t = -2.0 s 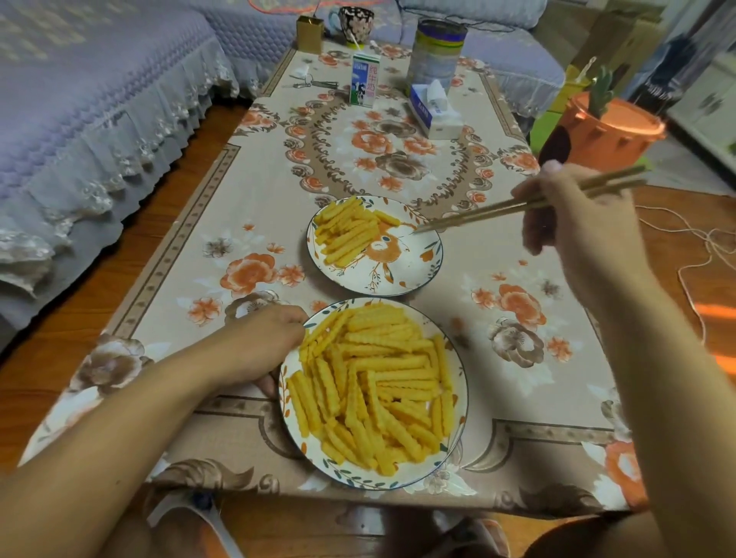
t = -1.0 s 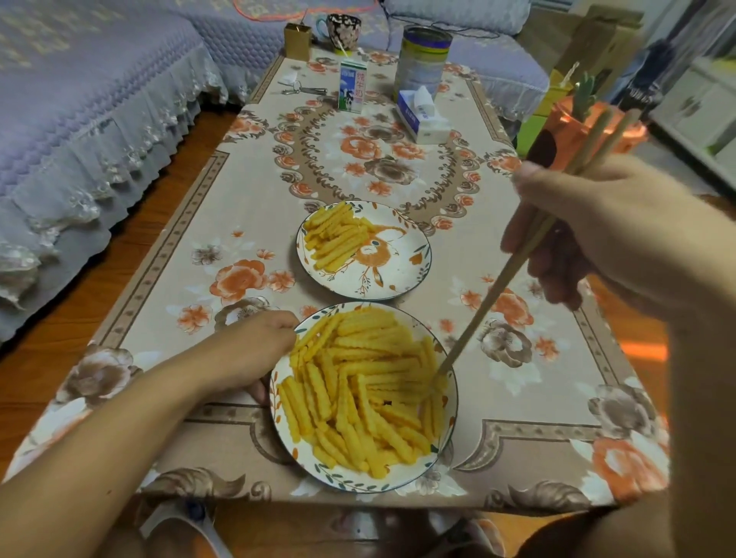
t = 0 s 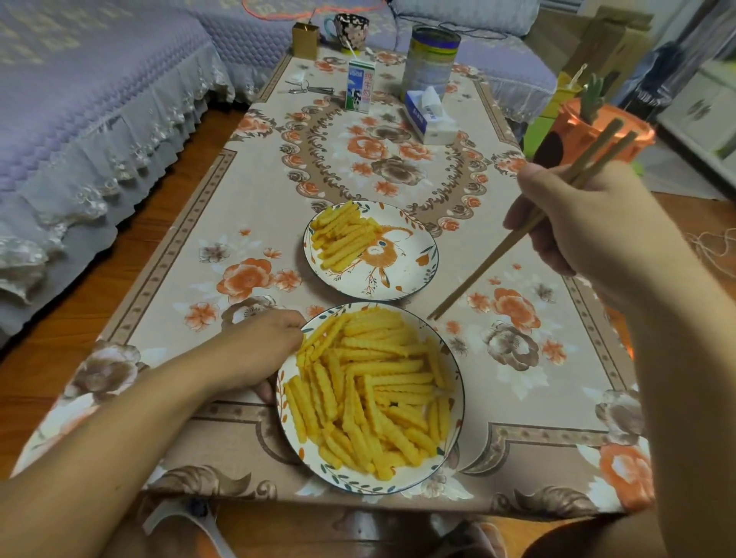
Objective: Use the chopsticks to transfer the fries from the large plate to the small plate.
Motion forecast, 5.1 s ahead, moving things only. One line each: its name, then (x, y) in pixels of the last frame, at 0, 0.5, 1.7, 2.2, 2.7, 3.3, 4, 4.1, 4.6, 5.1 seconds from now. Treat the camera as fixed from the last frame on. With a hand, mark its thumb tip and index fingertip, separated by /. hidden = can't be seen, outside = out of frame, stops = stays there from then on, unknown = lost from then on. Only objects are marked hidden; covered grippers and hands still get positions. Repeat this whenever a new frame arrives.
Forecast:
pair of wooden chopsticks: (529, 223) (422, 214) (521, 340) (545, 252) (435, 217) (552, 311) (461, 193) (445, 185) (507, 193) (577, 336)
yellow crinkle-cut fry: hidden (343, 252) (363, 404) hidden hidden hidden hidden hidden hidden hidden
yellow crinkle-cut fry: hidden hidden (368, 262) (368, 262) (386, 257) (385, 376) (374, 373) (374, 373) hidden hidden
yellow crinkle-cut fry: hidden hidden hidden hidden hidden hidden hidden hidden (404, 211) (457, 409)
left hand: (295, 337)/(304, 353) (290, 350)/(296, 354) (267, 334)/(286, 346) (242, 351)/(262, 329) (244, 343)/(255, 324) (242, 349)/(252, 325) (252, 327)/(255, 317) (252, 327)/(255, 318) (250, 328)/(254, 316) (248, 335)/(252, 319)
right hand: (526, 161)/(508, 224) (443, 167)/(417, 209) (529, 276)/(496, 337) (583, 204)/(532, 244) (444, 175)/(435, 232) (573, 245)/(541, 306) (477, 160)/(451, 187) (462, 153)/(438, 183) (550, 155)/(502, 186) (606, 264)/(562, 332)

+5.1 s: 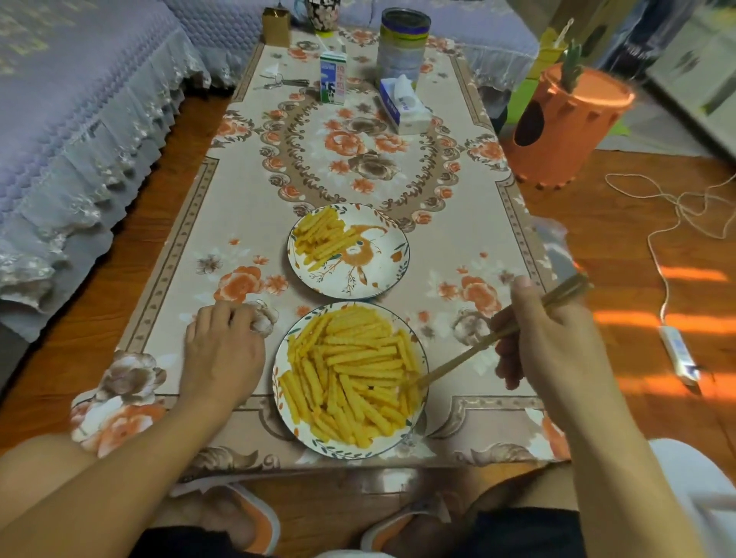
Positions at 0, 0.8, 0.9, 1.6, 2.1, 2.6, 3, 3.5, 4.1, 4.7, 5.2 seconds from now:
pair of wooden chopsticks: (501, 333) (380, 212) (377, 214) (426, 216) (448, 223) (465, 286) (441, 277) (458, 281) (443, 218) (407, 224) (410, 222)
yellow crinkle-cut fry: hidden hidden hidden (366, 235) (360, 273) (376, 351) (356, 355) (372, 353) hidden hidden hidden
right hand: (523, 275)/(492, 329) (395, 174)/(375, 212) (393, 179)/(374, 215) (442, 186)/(422, 212) (468, 171)/(442, 217) (470, 241)/(458, 283) (441, 226)/(432, 272) (456, 234)/(447, 282) (463, 180)/(443, 211) (411, 188)/(413, 230) (417, 186)/(413, 230)

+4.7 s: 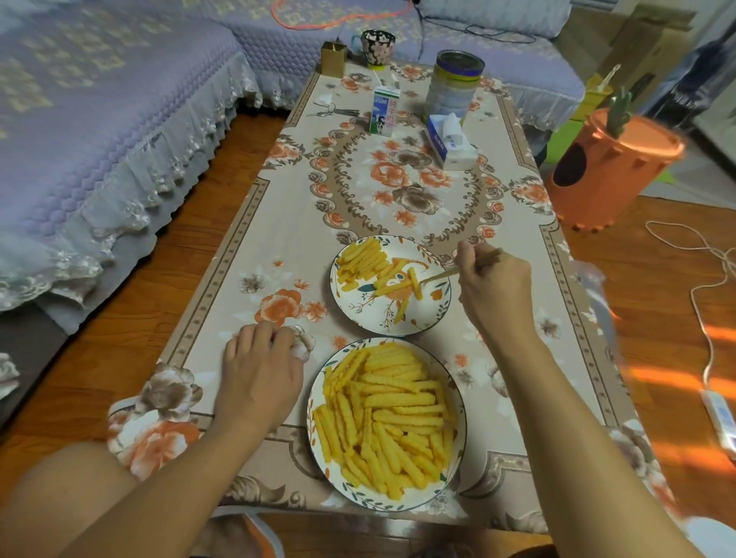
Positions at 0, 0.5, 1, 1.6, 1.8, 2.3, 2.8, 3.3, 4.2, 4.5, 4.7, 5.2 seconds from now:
pair of wooden chopsticks: (458, 269) (461, 268) (538, 319) (557, 306) (487, 279) (527, 293) (525, 392) (482, 295) (443, 322) (409, 317) (451, 256) (439, 250)
yellow crinkle-cut fry: (415, 284) (417, 286) (426, 382) hidden hidden hidden hidden hidden hidden hidden hidden hidden
yellow crinkle-cut fry: hidden hidden (413, 296) (413, 296) (410, 291) (417, 334) (448, 442) hidden hidden hidden hidden hidden
yellow crinkle-cut fry: hidden hidden (409, 316) (409, 316) (409, 316) (409, 316) (409, 316) (409, 316) (348, 370) (344, 376) hidden hidden
right hand: (467, 235)/(463, 275) (473, 234)/(463, 274) (560, 261)/(537, 308) (586, 268)/(551, 304) (510, 242)/(484, 272) (571, 239)/(524, 280) (530, 344)/(511, 384) (496, 263)/(473, 287) (474, 261)/(442, 313) (405, 262)/(397, 308) (461, 209)/(443, 245) (446, 213)/(435, 243)

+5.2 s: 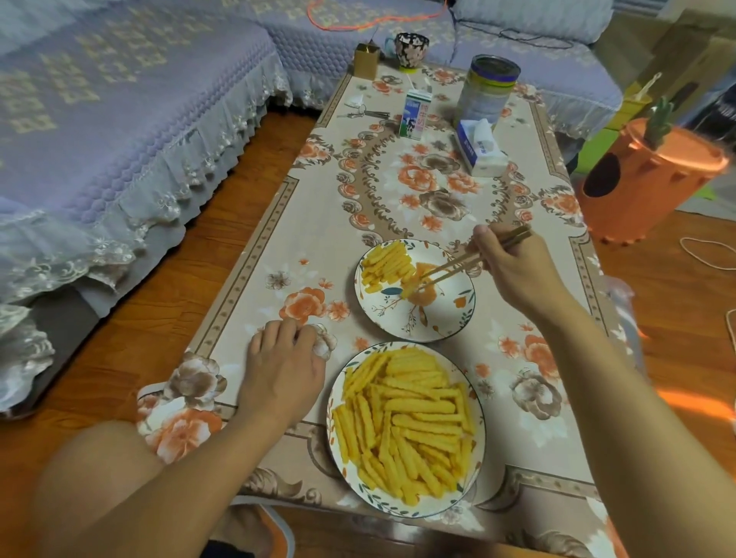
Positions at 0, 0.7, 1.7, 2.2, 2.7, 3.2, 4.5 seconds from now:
pair of wooden chopsticks: (469, 259) (490, 252) (479, 244) (464, 251) (468, 258) (542, 316) (436, 266)
yellow crinkle-cut fry: (412, 285) (423, 300) (365, 375) stops
yellow crinkle-cut fry: hidden hidden hidden (409, 276) (413, 289) (453, 367) hidden
right hand: (478, 222)/(465, 251) (512, 198)/(483, 244) (498, 198)/(476, 233) (480, 219)/(461, 254) (485, 219)/(470, 254) (558, 269)/(535, 307) (443, 228)/(429, 264)

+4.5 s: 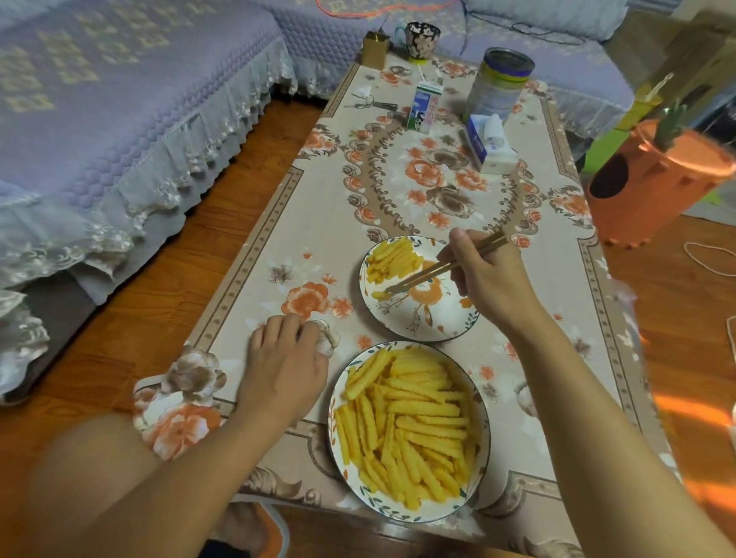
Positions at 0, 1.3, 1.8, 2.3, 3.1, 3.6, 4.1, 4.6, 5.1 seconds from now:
pair of wooden chopsticks: (446, 266) (489, 239) (493, 235) (477, 242) (472, 355) (493, 268) (514, 267) (522, 365) (516, 270)
yellow crinkle-cut fry: hidden hidden (421, 259) (423, 263) (391, 414) hidden hidden hidden hidden
yellow crinkle-cut fry: hidden hidden hidden hidden hidden (419, 275) (427, 295) (428, 427) hidden
right hand: (455, 227)/(439, 264) (533, 201)/(496, 233) (511, 218)/(498, 224) (497, 209)/(477, 232) (493, 291)/(467, 342) (536, 232)/(504, 253) (559, 218)/(518, 256) (549, 293)/(524, 342) (563, 233)/(526, 256)

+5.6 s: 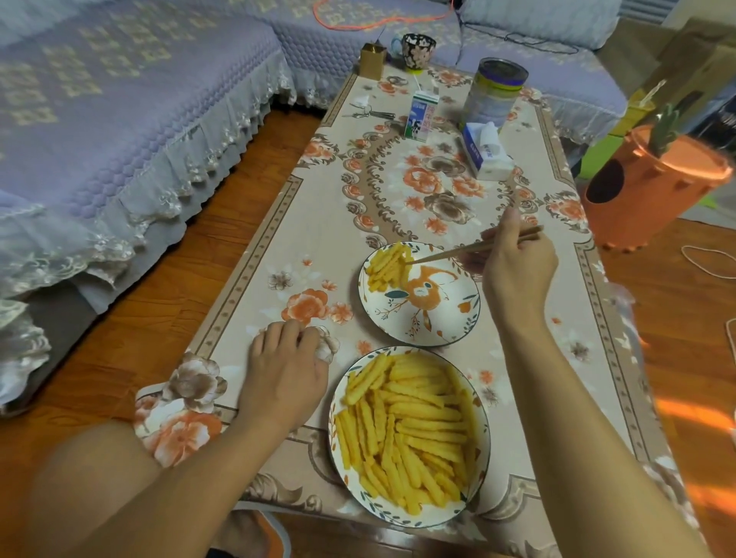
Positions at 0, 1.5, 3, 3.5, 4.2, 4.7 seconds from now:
pair of wooden chopsticks: (474, 246) (465, 246) (524, 274) (561, 276) (539, 282) (541, 274)
right hand: (512, 210)/(478, 239) (501, 199)/(470, 235) (560, 226)/(534, 257) (624, 212)/(578, 253) (584, 238)/(549, 267) (601, 228)/(556, 260)

